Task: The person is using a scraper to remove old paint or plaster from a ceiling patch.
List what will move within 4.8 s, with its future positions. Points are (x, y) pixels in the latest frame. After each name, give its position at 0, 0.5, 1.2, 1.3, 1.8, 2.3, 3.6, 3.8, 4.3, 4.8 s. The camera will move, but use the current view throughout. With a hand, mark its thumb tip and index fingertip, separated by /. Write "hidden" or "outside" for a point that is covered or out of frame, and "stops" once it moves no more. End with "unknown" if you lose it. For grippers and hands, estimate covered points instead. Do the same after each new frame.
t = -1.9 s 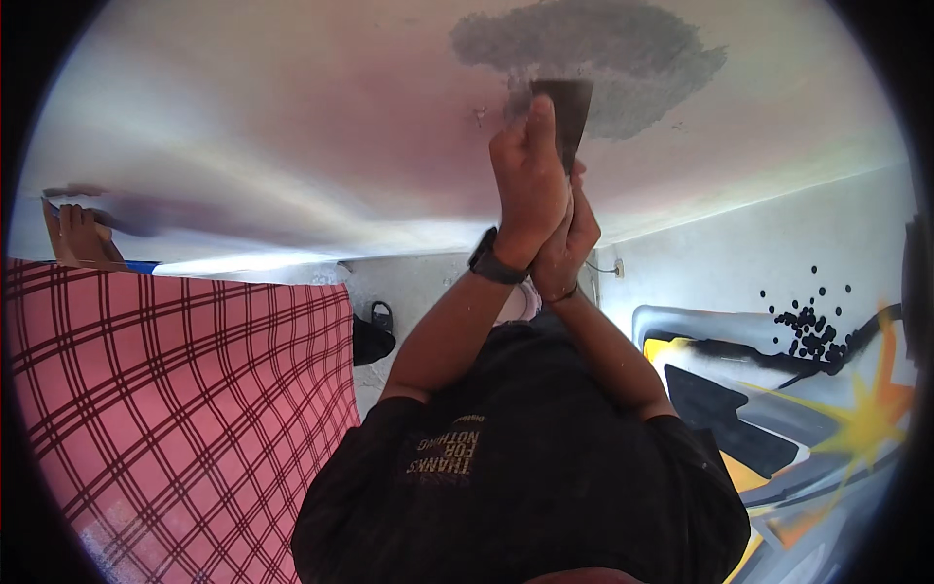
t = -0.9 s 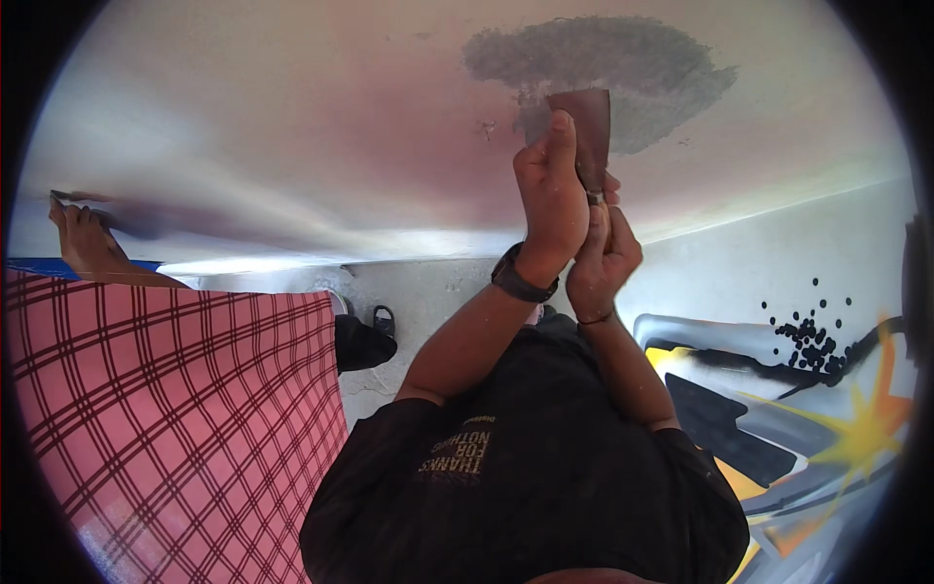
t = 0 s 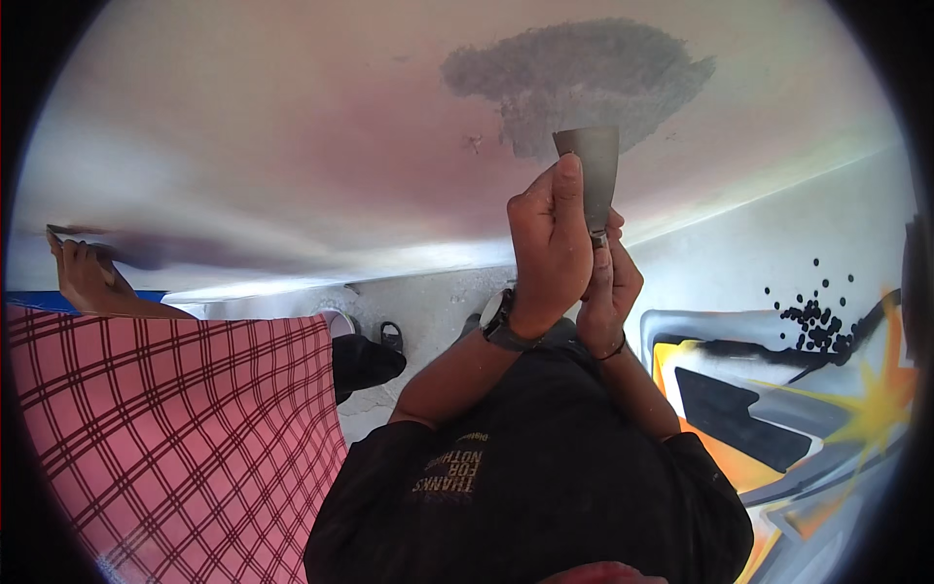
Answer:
metal scraper with wooden handle: (597, 190) (569, 255) (553, 251) (548, 252) (572, 233) (574, 253) (568, 222) (531, 223) (530, 177) (537, 173)
left hand: (557, 156)/(591, 201) (530, 185)/(564, 205) (524, 206)/(537, 214) (509, 203)/(523, 219) (514, 216)/(499, 251) (540, 225)/(541, 234) (523, 203)/(530, 208) (505, 180)/(513, 188) (524, 179)/(545, 190) (519, 162)/(532, 184)
right hand: (597, 245)/(581, 222) (583, 306)/(566, 309) (578, 295)/(565, 295) (582, 295)/(568, 289) (601, 284)/(596, 257) (612, 281)/(611, 264) (611, 239)/(614, 227) (557, 264)/(553, 252) (536, 202)/(528, 202) (541, 190)/(534, 197)

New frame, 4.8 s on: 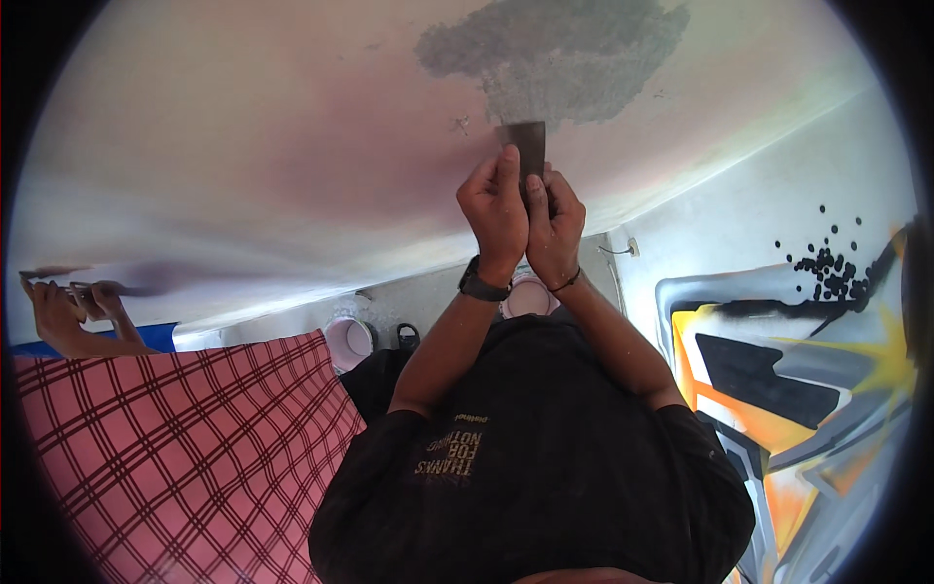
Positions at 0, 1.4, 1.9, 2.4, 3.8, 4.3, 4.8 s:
metal scraper with wooden handle: (528, 161) (549, 158) (549, 152) (550, 167) (499, 145) (488, 149) (486, 160)
left hand: (509, 151)/(525, 172) (531, 140)/(543, 167) (526, 135)/(540, 157) (531, 153)/(542, 180) (473, 134)/(491, 164) (462, 141)/(479, 169) (461, 149)/(480, 171)
right hand: (534, 177)/(528, 185) (556, 176)/(545, 183) (555, 166)/(545, 173) (556, 185)/(544, 193) (507, 162)/(503, 179) (496, 168)/(492, 183) (493, 176)/(492, 192)

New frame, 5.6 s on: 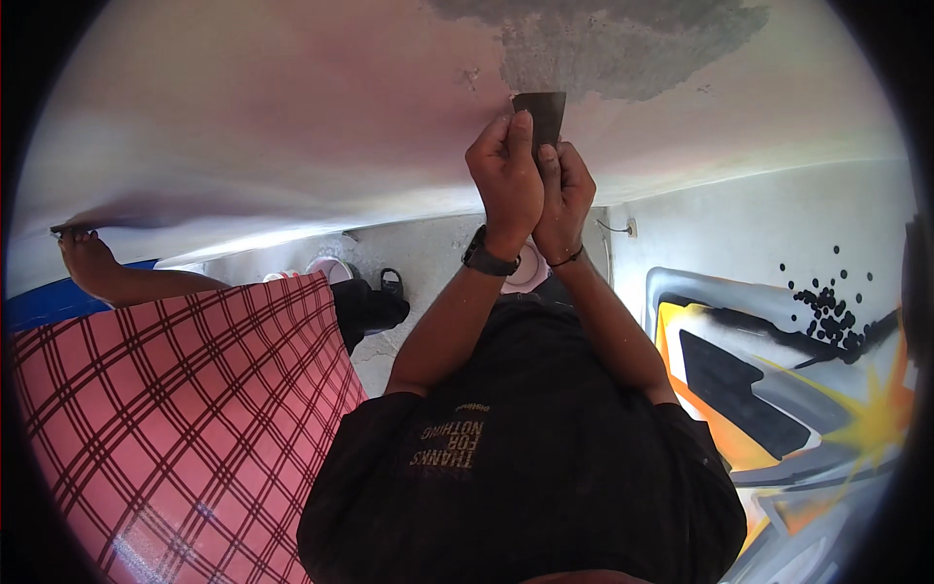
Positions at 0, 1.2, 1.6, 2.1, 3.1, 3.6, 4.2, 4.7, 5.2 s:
metal scraper with wooden handle: (543, 130) (539, 132) (546, 126) (546, 126) (555, 122) (549, 120) (529, 129) (497, 115) (486, 111)
left hand: (522, 112)/(530, 146) (518, 115)/(532, 139) (524, 104)/(529, 137) (525, 107)/(532, 143) (532, 112)/(534, 150) (525, 111)/(531, 147) (505, 99)/(508, 140) (471, 94)/(477, 135) (454, 89)/(462, 136)
right hand: (549, 147)/(538, 156) (545, 149)/(535, 158) (548, 138)/(539, 145) (550, 144)/(540, 153) (556, 147)/(548, 164) (549, 148)/(542, 162) (530, 139)/(522, 152) (499, 135)/(494, 152) (489, 134)/(483, 161)

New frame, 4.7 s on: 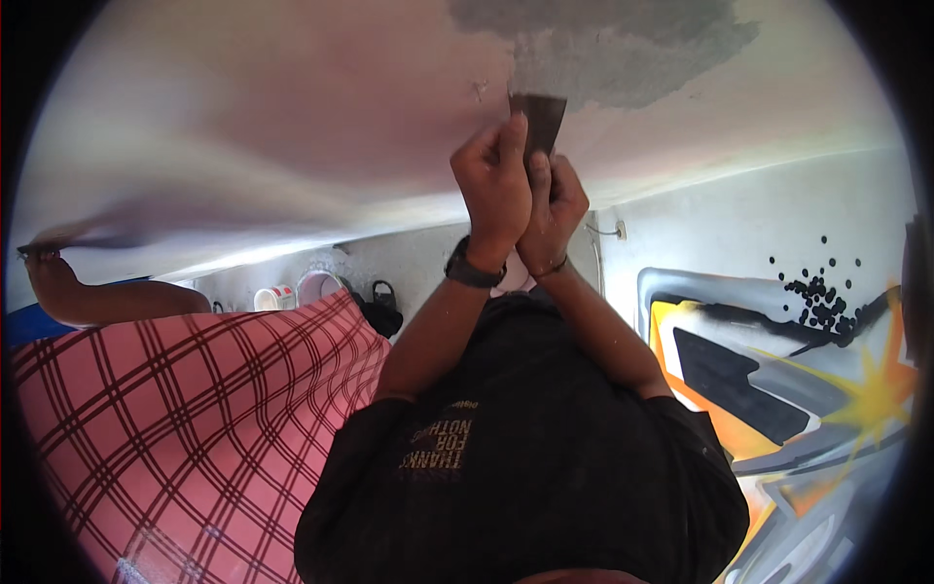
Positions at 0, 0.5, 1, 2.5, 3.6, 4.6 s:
metal scraper with wooden handle: (539, 134) (533, 130) (550, 120) (592, 121) (612, 124) (607, 123)
left hand: (519, 113)/(520, 152) (509, 108)/(511, 153) (526, 101)/(534, 144) (575, 112)/(575, 152) (592, 104)/(594, 152) (588, 100)/(592, 144)
right hand: (540, 153)/(532, 169) (534, 152)/(524, 177) (551, 145)/(538, 164) (596, 153)/(583, 169) (612, 148)/(597, 164) (606, 146)/(590, 163)

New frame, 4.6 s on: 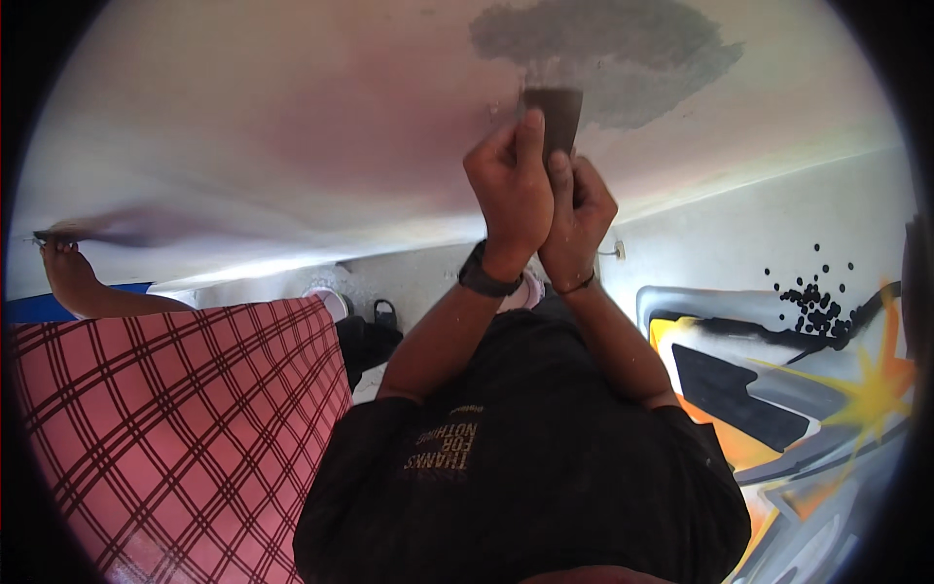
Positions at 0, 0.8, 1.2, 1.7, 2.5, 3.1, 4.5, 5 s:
metal scraper with wooden handle: (558, 130) (590, 134) (587, 123) (602, 133) (626, 132) (617, 134) (579, 248) (582, 147)
left hand: (533, 108)/(543, 152) (572, 111)/(575, 159) (564, 100)/(576, 139) (584, 108)/(586, 146) (613, 113)/(615, 149) (599, 117)/(604, 147) (565, 202)/(567, 202) (569, 139)/(588, 148)
right hand: (559, 153)/(546, 171) (591, 154)/(578, 172) (588, 145)/(577, 162) (598, 152)/(585, 169) (626, 153)/(610, 166) (618, 158)/(603, 173) (586, 266)/(577, 268) (578, 169)/(564, 178)

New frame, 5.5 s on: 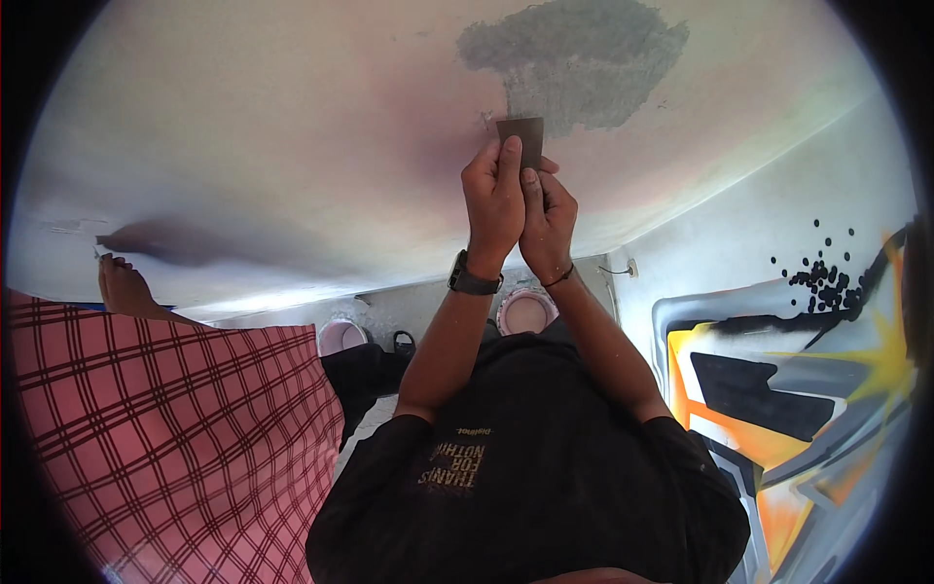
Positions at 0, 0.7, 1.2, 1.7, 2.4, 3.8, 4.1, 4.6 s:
metal scraper with wooden handle: (528, 153) (531, 160) (547, 166) (541, 170) (545, 143) (539, 128) (529, 130) (515, 130)
left hand: (514, 138)/(532, 160) (516, 143)/(535, 165) (532, 148)/(550, 177) (525, 155)/(545, 184) (527, 119)/(546, 155) (524, 104)/(539, 148) (510, 109)/(527, 153) (494, 111)/(514, 151)
right hand: (528, 173)/(514, 176) (531, 180)/(515, 188) (547, 188)/(531, 203) (542, 196)/(528, 205) (546, 163)/(528, 177) (540, 151)/(526, 168) (527, 156)/(513, 174) (517, 155)/(503, 175)

